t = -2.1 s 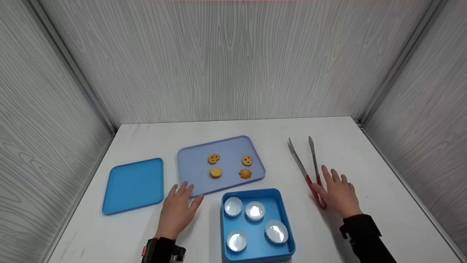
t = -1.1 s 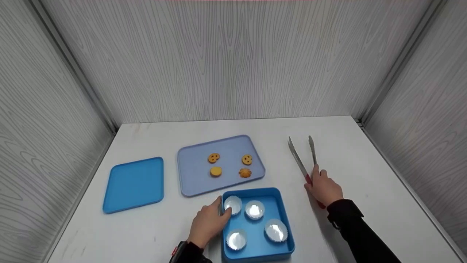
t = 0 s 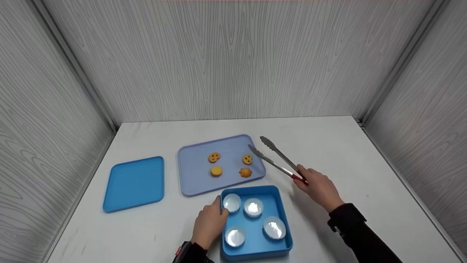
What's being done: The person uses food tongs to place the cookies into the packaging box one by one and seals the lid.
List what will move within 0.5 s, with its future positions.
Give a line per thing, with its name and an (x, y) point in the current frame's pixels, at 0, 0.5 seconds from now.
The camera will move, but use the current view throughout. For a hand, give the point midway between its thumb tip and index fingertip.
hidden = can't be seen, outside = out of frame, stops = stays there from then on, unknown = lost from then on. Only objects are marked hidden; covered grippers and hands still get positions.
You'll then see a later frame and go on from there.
metal tongs with red handle: (282, 163) (271, 169)
right hand: (292, 172) (282, 177)

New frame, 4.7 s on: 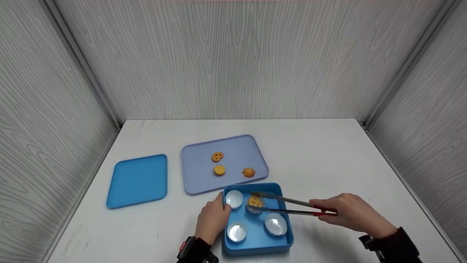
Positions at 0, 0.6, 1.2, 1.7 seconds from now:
metal tongs with red handle: (293, 207) (293, 205) (297, 187) (288, 177)
right hand: (311, 208) (311, 206) (314, 192) (302, 182)

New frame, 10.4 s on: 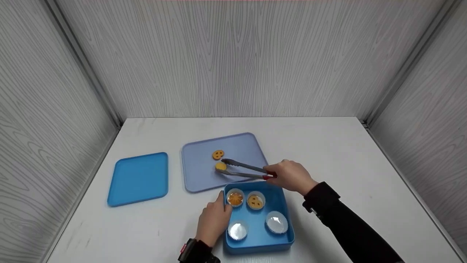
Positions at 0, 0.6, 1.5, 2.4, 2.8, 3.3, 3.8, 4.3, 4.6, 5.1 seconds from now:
metal tongs with red handle: (250, 171) (251, 171) (261, 173) (287, 178) (295, 183) (305, 193) (312, 204) (312, 211) (311, 214) (308, 218)
plain round yellow cookie: (221, 167) (227, 165) (234, 163) (254, 165) (258, 169) (263, 182) (270, 198) (274, 211) (275, 217) (275, 221)
right hand: (262, 174) (266, 175) (277, 177) (308, 185) (316, 190) (330, 198) (337, 205) (336, 211) (333, 212) (328, 213)

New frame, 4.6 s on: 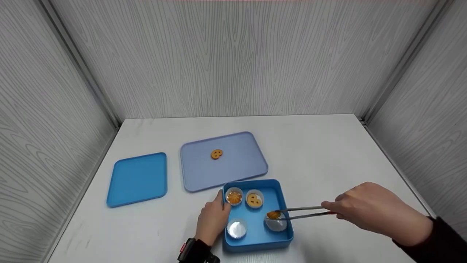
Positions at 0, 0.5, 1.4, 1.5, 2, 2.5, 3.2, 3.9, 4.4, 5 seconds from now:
metal tongs with red handle: (309, 212) (307, 215) (301, 210) (302, 210) (308, 209) (312, 187) (302, 165) (277, 161) (259, 160) (247, 160)
silver foil cupcake liner: (275, 221) (275, 221) (270, 212) stops
right hand: (331, 209) (326, 210) (320, 206) (320, 206) (329, 207) (332, 190) (319, 170) (291, 166) (272, 168) (260, 168)

